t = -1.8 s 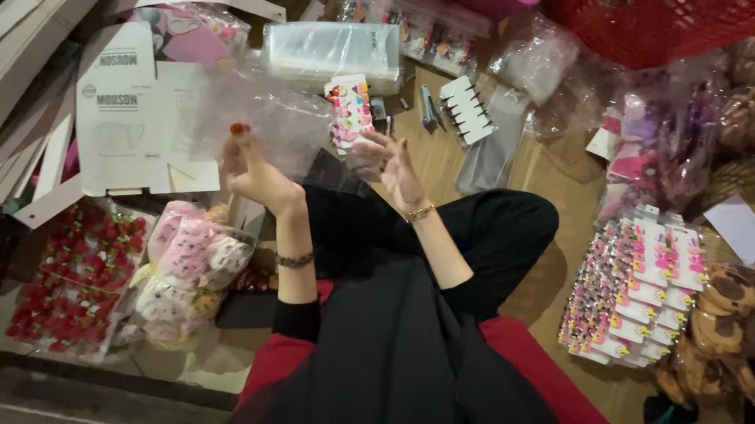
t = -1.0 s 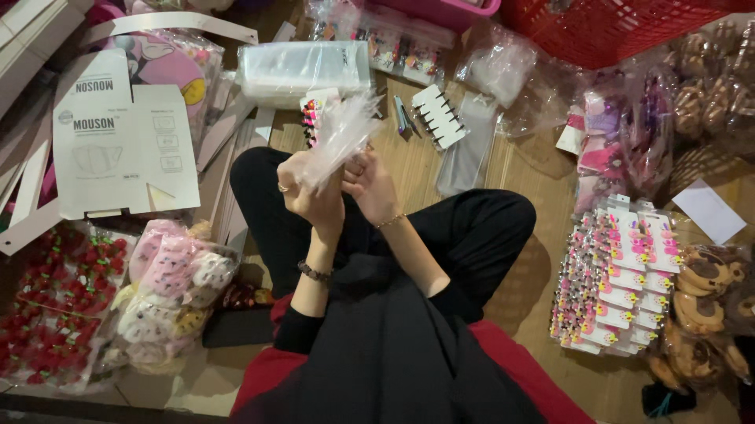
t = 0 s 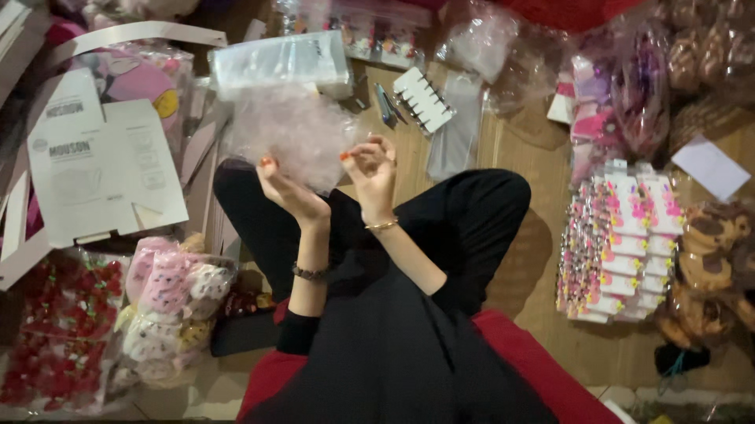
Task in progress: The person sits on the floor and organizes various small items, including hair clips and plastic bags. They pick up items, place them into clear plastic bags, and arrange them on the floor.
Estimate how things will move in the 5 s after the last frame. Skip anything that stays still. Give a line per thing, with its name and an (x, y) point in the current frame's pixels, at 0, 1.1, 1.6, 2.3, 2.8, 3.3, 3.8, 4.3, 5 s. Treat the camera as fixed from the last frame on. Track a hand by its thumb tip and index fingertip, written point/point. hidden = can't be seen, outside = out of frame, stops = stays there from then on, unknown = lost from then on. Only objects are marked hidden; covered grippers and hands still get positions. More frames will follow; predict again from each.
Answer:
bunch of clear plastic bags: (289, 135) (315, 130) (322, 132) (309, 149) (301, 149) (308, 142) (312, 141) (375, 142) (416, 156)
white card of hair clips: (422, 100) (437, 94) (433, 101) (434, 106) (426, 95) stops
left hand: (267, 166)/(281, 164) (305, 153)/(303, 143) (316, 155)/(307, 144) (309, 172)/(298, 158) (302, 173)/(291, 160) (308, 166)/(298, 152) (311, 166)/(303, 150) (368, 161)/(377, 120) (421, 137)/(435, 111)
right hand: (341, 163)/(352, 163) (430, 105)/(463, 104) (437, 120)/(467, 111) (441, 119)/(464, 113) (434, 106)/(450, 110) (430, 106)/(440, 110) (431, 114)/(434, 118) (438, 107)/(434, 105) (431, 112)/(428, 113)

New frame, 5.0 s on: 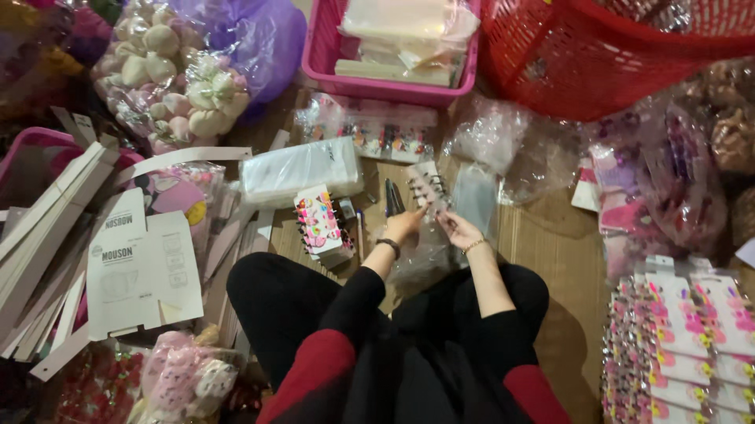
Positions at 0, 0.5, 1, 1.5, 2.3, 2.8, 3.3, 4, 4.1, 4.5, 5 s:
bunch of clear plastic bags: (420, 253) (409, 261) (403, 260) (398, 267) (308, 269) (271, 295) (264, 304) (260, 301) (271, 296) (286, 291) (276, 305)
white card of hair clips: (427, 188) (425, 193) (464, 185) (472, 188) (295, 280) (271, 303) (263, 312) (266, 305) (272, 302) (284, 300) (280, 309)
left hand: (424, 235)/(438, 209) (423, 229)/(428, 215) (424, 240)/(431, 211) (399, 249)/(415, 210) (303, 299)/(296, 277) (248, 307)/(262, 298) (259, 304)/(265, 309) (262, 295)/(266, 309) (268, 293)/(273, 305) (283, 291)/(283, 306) (277, 293)/(274, 313)
right hand: (437, 207)/(435, 207) (438, 209)/(440, 212) (472, 199)/(470, 196) (480, 218)/(480, 215) (330, 321)/(342, 281) (315, 324)/(324, 284) (309, 311)/(303, 299) (319, 311)/(303, 302) (320, 311)/(308, 305) (323, 313)/(317, 311) (327, 314)/(325, 317)

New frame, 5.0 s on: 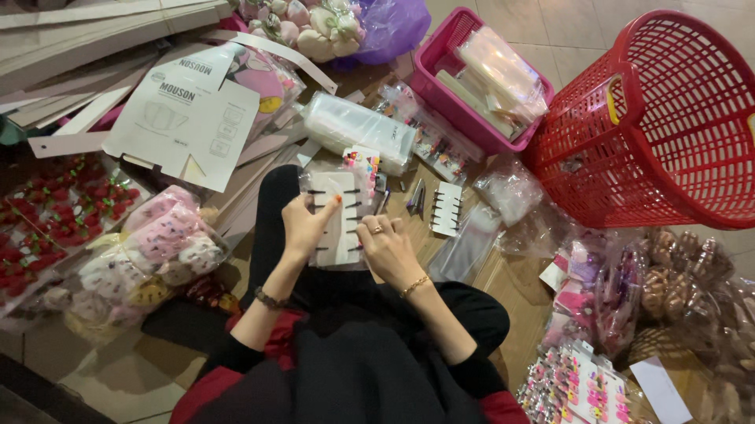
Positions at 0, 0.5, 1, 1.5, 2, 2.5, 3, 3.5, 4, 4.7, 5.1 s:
bunch of clear plastic bags: (334, 212) (314, 182) (322, 190) (284, 160) (281, 159) (276, 153) (276, 157) (285, 166) (297, 162) (307, 167) (297, 159)
white card of hair clips: (333, 218) (318, 187) (327, 198) (294, 174) (288, 171) (283, 165) (291, 173) (300, 178) (304, 181) (313, 186) (321, 187)
left hand: (344, 201)/(325, 218) (321, 172)/(305, 199) (334, 184)/(321, 199) (282, 161)/(280, 174) (274, 163)/(274, 179) (288, 165)/(275, 165) (298, 168)/(264, 167) (297, 168)/(266, 172) (299, 168)/(278, 172) (303, 183)/(295, 186) (271, 160)/(284, 163)
right hand: (366, 244)/(364, 245) (340, 245)/(341, 241) (338, 225)/(338, 228) (324, 243)/(324, 241) (330, 227)/(330, 210) (323, 209)/(327, 199) (324, 205)/(336, 204) (357, 215)/(357, 212) (364, 213)/(366, 213) (349, 220)/(357, 216) (355, 219)/(362, 220)

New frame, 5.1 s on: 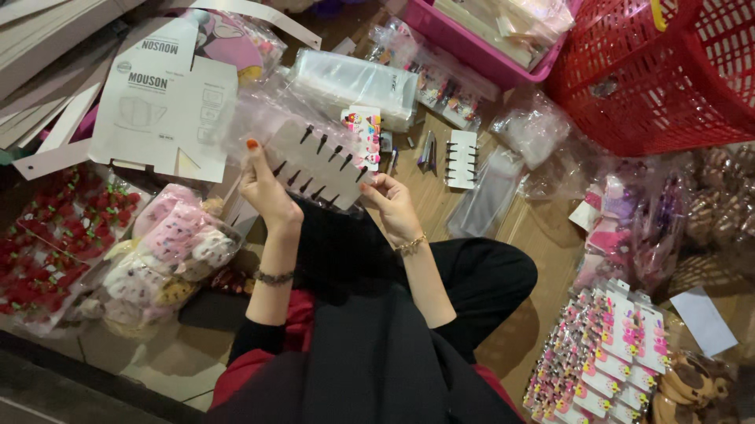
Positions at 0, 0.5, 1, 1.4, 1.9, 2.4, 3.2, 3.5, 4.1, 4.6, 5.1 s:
bunch of clear plastic bags: (283, 139) (243, 126) (212, 135) (241, 132) (320, 126) (360, 189) (380, 200) (367, 188) (382, 180) (378, 192) (374, 199)
white card of hair clips: (316, 165) (316, 180) (394, 133) (362, 133) (371, 126) stops
left hand: (255, 146)/(271, 145) (213, 143)/(228, 140) (163, 156)/(174, 145) (184, 142)/(208, 139) (299, 141)/(307, 144) (346, 207)/(339, 200) (381, 213)/(375, 208) (365, 190)/(369, 196) (317, 189)/(354, 197) (381, 197)/(347, 202) (374, 196)/(358, 195)
right hand: (361, 190)/(369, 190) (362, 199)/(367, 183) (414, 165)/(418, 145) (346, 175)/(346, 150) (383, 208)/(385, 186) (373, 240)/(382, 223) (388, 253)/(381, 236) (400, 282)/(394, 240) (413, 234)/(424, 240) (411, 229)/(423, 233) (396, 200)/(420, 180)

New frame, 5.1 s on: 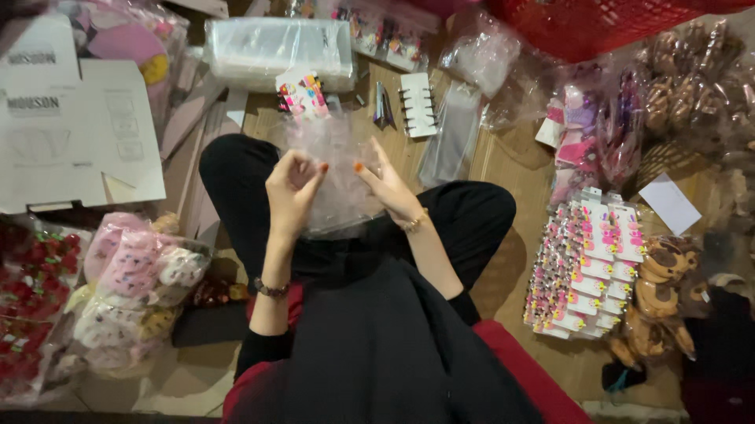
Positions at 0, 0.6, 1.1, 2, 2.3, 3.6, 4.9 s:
bunch of clear plastic bags: (330, 174) (316, 163) (319, 161) (337, 155) (335, 156) (281, 166) (273, 145)
white card of hair clips: (416, 105) (416, 105) (418, 103) (387, 122) (351, 171) (300, 174) (322, 167)
left hand: (330, 172)/(312, 175) (307, 175)/(306, 149) (307, 176)/(312, 157) (320, 160)/(336, 150) (333, 158)/(324, 181) (273, 148)/(272, 164) (263, 151)/(276, 162)
right hand: (354, 170)/(374, 141) (327, 155)/(340, 123) (425, 110)/(444, 112) (425, 147)/(456, 119) (383, 191)/(395, 165) (356, 241)/(350, 243) (361, 191)/(371, 185)

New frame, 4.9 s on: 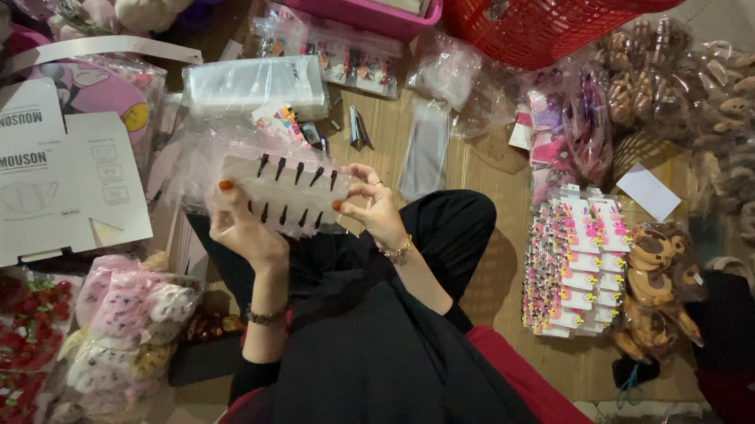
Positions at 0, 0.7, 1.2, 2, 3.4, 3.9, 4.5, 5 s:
bunch of clear plastic bags: (242, 177) (187, 172) (92, 223) (147, 216) (206, 218) (214, 209) (259, 204) (272, 204)
white card of hair clips: (287, 192) (254, 219) (270, 153) (74, 254) stops
left hand: (232, 184)/(247, 192) (143, 182)/(166, 181) (40, 239)/(40, 238) (88, 196)/(102, 201) (199, 205)/(206, 205) (188, 200)/(211, 204) (238, 199)/(244, 192) (210, 219)/(256, 186)
right hand: (335, 212)/(344, 205) (329, 232)/(340, 234) (335, 163)/(352, 171) (261, 222)/(236, 197) (260, 260)/(246, 170) (264, 246)/(266, 147) (296, 204)/(295, 160) (313, 201)/(312, 163)

